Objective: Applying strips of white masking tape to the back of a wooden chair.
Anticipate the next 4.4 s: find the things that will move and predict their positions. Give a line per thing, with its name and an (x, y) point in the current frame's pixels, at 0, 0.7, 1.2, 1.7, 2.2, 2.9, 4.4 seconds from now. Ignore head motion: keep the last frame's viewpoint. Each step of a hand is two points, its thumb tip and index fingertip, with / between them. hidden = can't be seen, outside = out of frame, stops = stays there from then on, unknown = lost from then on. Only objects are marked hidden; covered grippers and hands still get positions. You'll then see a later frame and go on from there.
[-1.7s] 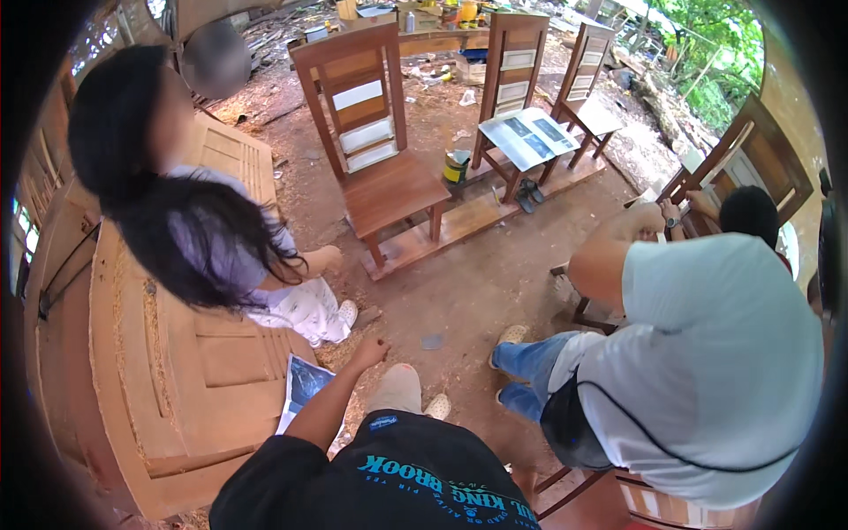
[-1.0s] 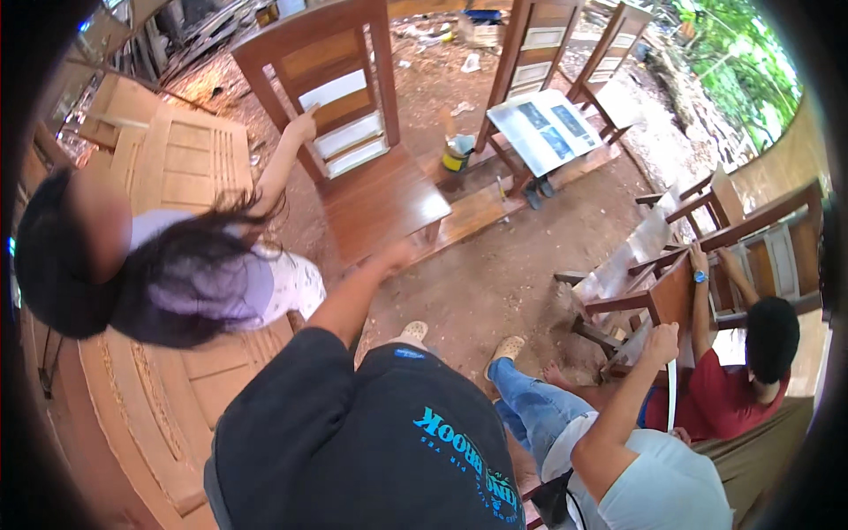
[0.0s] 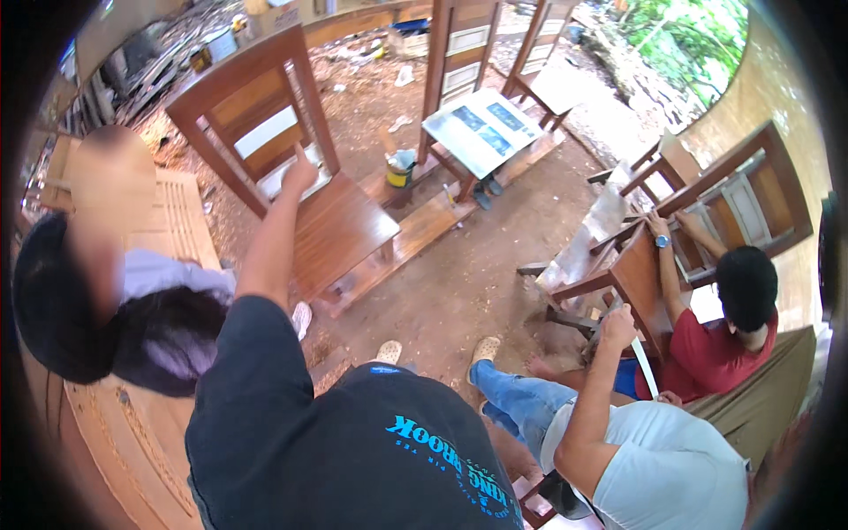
strip of white masking tape: hidden (475, 452) (457, 450) (486, 425) hidden hidden hidden
left hand: (307, 169)/(287, 146) (352, 298)/(343, 300) (485, 270)/(482, 270) (590, 261)/(584, 266) (704, 206)/(702, 201) (735, 215)/(745, 199) (736, 215)/(747, 206)
right hand: (603, 303)/(608, 304) (481, 466)/(477, 469) (464, 465)/(456, 469) (583, 364)/(582, 364) (612, 352)/(610, 352) (600, 361)/(600, 359) (446, 340)/(439, 342)

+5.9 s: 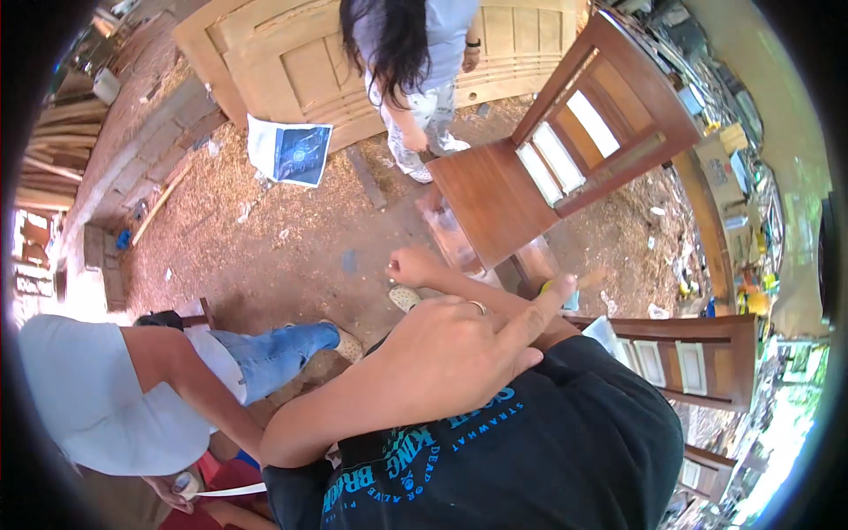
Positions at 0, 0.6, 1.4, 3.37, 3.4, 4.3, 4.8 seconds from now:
strip of white masking tape: (394, 266) (410, 314) (404, 339) (370, 316) (369, 310) (319, 203) (231, 214)
left hand: (524, 353)/(559, 272) (388, 353)/(386, 344) (376, 397)/(369, 396) (370, 371)/(367, 372) (368, 371)/(366, 372) (351, 344)/(349, 346) (279, 309)/(281, 309)
right hand: (389, 267)/(396, 264) (411, 313)/(414, 308) (418, 357)/(423, 351) (370, 290)/(382, 282) (366, 283)/(378, 275) (283, 194)/(294, 188) (203, 222)/(204, 208)

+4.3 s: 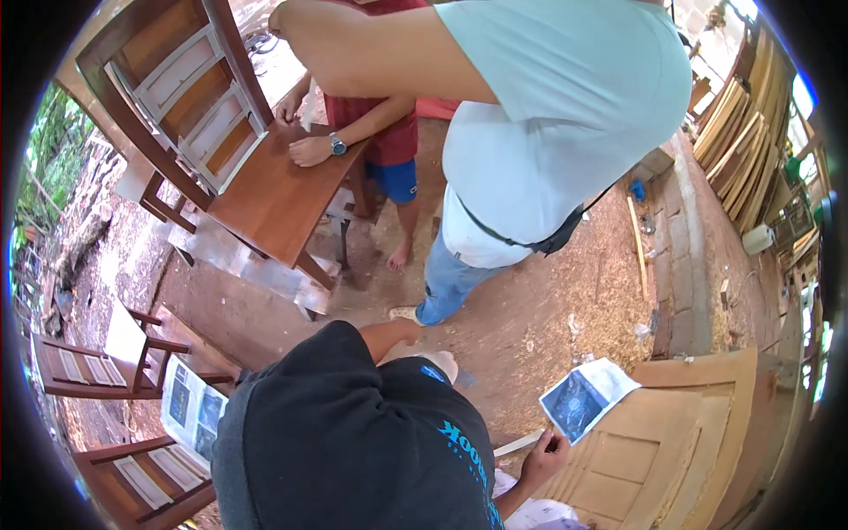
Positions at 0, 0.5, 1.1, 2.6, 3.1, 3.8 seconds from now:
strip of white masking tape: (518, 444) (577, 382) (607, 315) (650, 282) (646, 206) (608, 124)
left hand: (407, 340)/(407, 335) (482, 322)/(481, 321) (542, 347)/(550, 328) (597, 278)/(594, 284) (607, 190)/(603, 188) (586, 130)/(583, 130)
right hand: (549, 426)/(546, 436) (595, 352)/(602, 362) (633, 308)/(642, 307) (692, 288)/(698, 290) (682, 220)/(685, 225) (629, 114)/(631, 116)

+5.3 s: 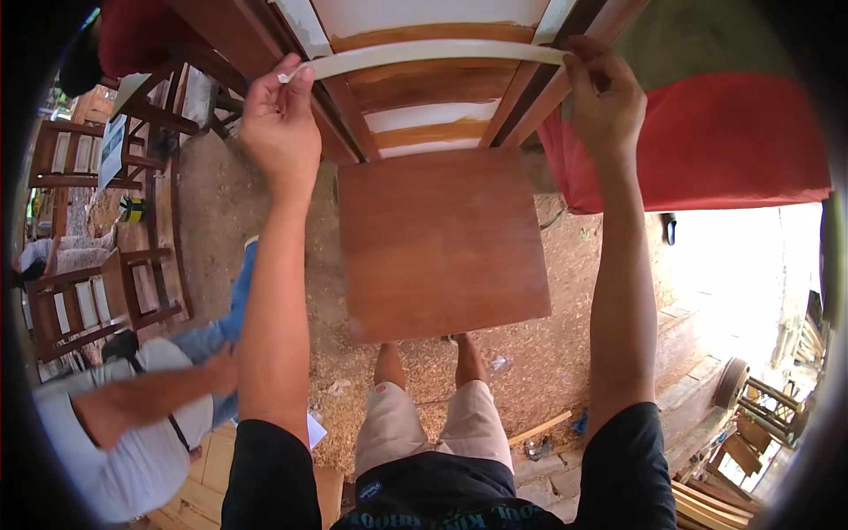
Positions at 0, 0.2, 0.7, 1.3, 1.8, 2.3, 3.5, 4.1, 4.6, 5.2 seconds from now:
strip of white masking tape: (435, 49) (430, 38) (422, 34) (425, 32) (429, 31) (425, 30) (427, 37) (430, 34) (440, 31) (428, 33)
left hand: (308, 65)/(300, 67) (306, 55)/(298, 61) (308, 53)/(300, 58) (310, 50)/(301, 55) (305, 50)/(298, 58) (298, 52)/(290, 61) (313, 51)/(301, 62) (321, 45)/(303, 61) unknown
right hand: (570, 53)/(580, 64) (566, 44)/(570, 53) (558, 37)/(566, 38) (561, 38)/(568, 38) (559, 37)/(569, 43) (558, 39)/(563, 48) (558, 32)/(570, 34) stops

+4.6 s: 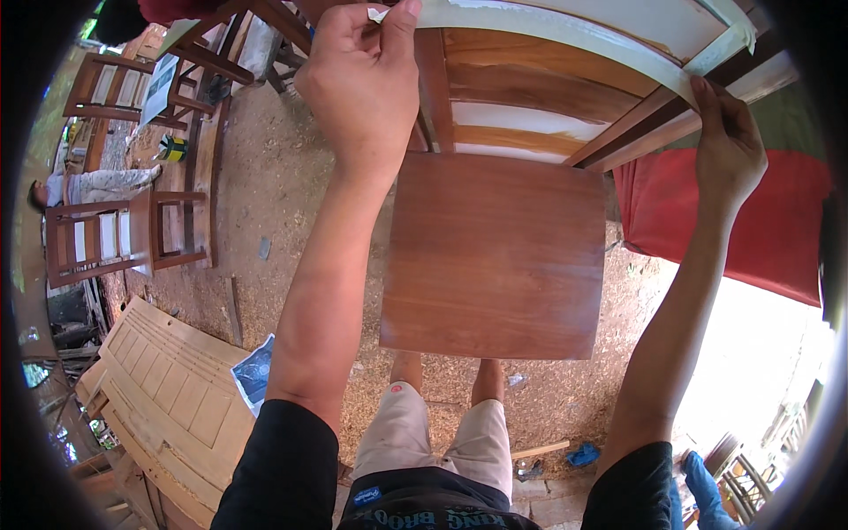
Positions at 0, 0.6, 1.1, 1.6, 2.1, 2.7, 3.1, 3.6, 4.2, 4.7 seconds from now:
strip of white masking tape: (559, 26) (558, 25) (560, 25) (594, 103) (689, 184) (652, 156) (571, 71) (557, 35) (563, 27) (563, 29)
right hand: (696, 76)/(700, 83) (696, 78)/(699, 80) (696, 75)/(698, 83) (692, 75)/(699, 82) (728, 199)/(746, 162) (763, 194)/(776, 177) (703, 102)/(709, 104) (686, 75)/(698, 94) (692, 72)/(701, 90) (696, 59)/(703, 81)

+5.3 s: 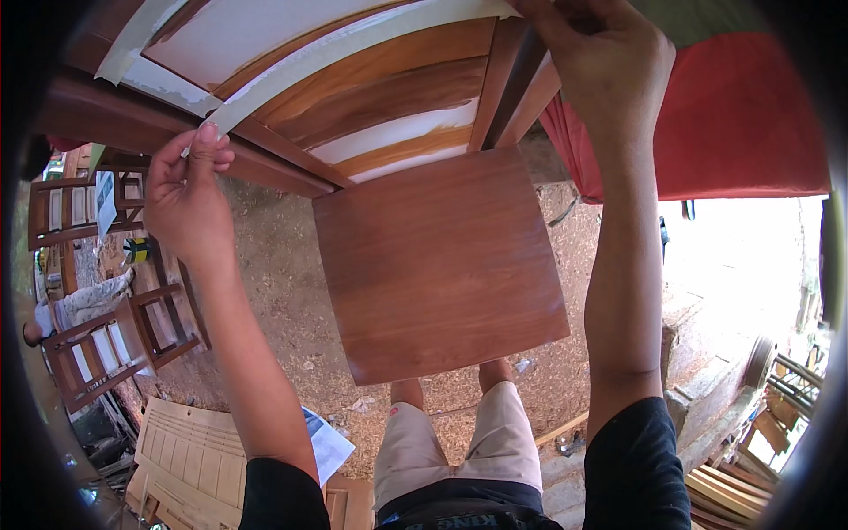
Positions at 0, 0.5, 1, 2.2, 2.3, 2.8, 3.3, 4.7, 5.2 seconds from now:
strip of white masking tape: (347, 38) (343, 41) (329, 46) (331, 43) (328, 44) (322, 57) (330, 43) (316, 47) (329, 39)
left hand: (209, 122)/(204, 128) (209, 122)/(203, 128) (213, 114)/(207, 123) (205, 110)/(199, 119) (203, 110)/(198, 120) (192, 135)/(189, 143) (202, 111)/(199, 121) (202, 102)/(198, 113) (203, 107)/(188, 117)
right hand: outside/(557, 15) outside/(547, 15) outside/(545, 11) outside/(553, 40) outside/(552, 32) outside/(541, 37) (460, 3)/(519, 45) (426, 12)/(497, 50) (377, 13)/(431, 54)

